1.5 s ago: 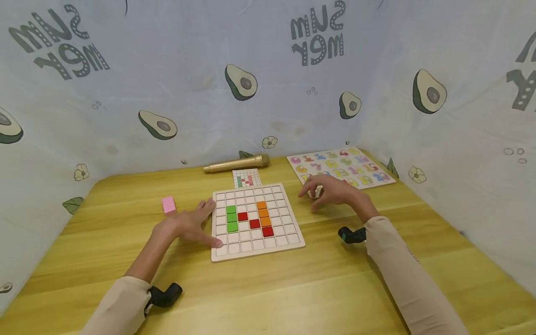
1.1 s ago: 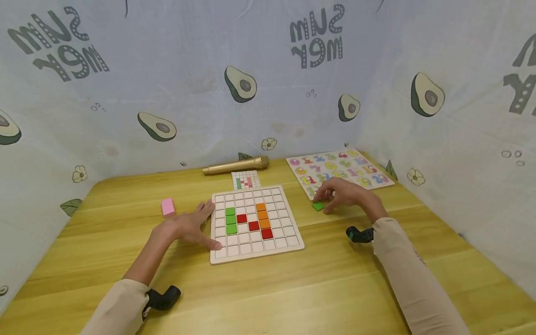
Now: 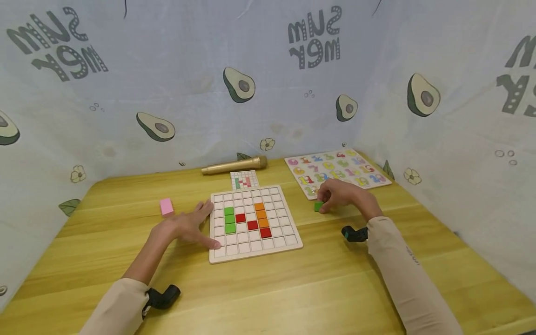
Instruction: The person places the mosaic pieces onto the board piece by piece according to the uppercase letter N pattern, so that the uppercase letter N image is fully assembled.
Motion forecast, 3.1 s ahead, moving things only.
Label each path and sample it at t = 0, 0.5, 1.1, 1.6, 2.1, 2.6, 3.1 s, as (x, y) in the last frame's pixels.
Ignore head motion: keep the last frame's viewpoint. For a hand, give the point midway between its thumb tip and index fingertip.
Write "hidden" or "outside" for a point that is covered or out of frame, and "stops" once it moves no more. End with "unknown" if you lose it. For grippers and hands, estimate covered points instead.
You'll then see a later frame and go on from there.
green square mosaic tile: (318, 207) (311, 203) (293, 200) (274, 207) (249, 222) (235, 231) (232, 239)
right hand: (331, 211) (324, 206) (305, 201) (283, 205) (258, 221) (245, 229) (240, 237)

